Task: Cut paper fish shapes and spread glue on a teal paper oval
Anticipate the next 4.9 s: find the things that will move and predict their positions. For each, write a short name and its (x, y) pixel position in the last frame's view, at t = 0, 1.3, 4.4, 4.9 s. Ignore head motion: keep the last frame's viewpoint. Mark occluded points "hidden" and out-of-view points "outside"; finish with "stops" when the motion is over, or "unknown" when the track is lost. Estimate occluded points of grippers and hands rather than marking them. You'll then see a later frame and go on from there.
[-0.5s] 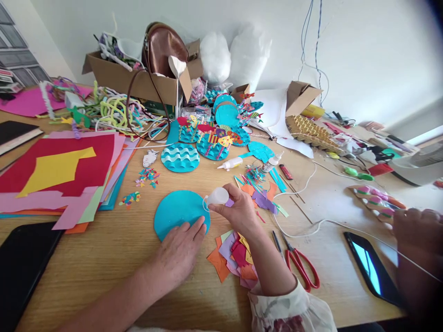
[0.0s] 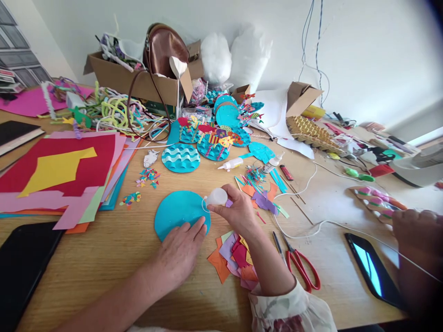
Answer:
clear plastic glue bottle: (217, 197) (216, 200) (230, 179) (230, 179)

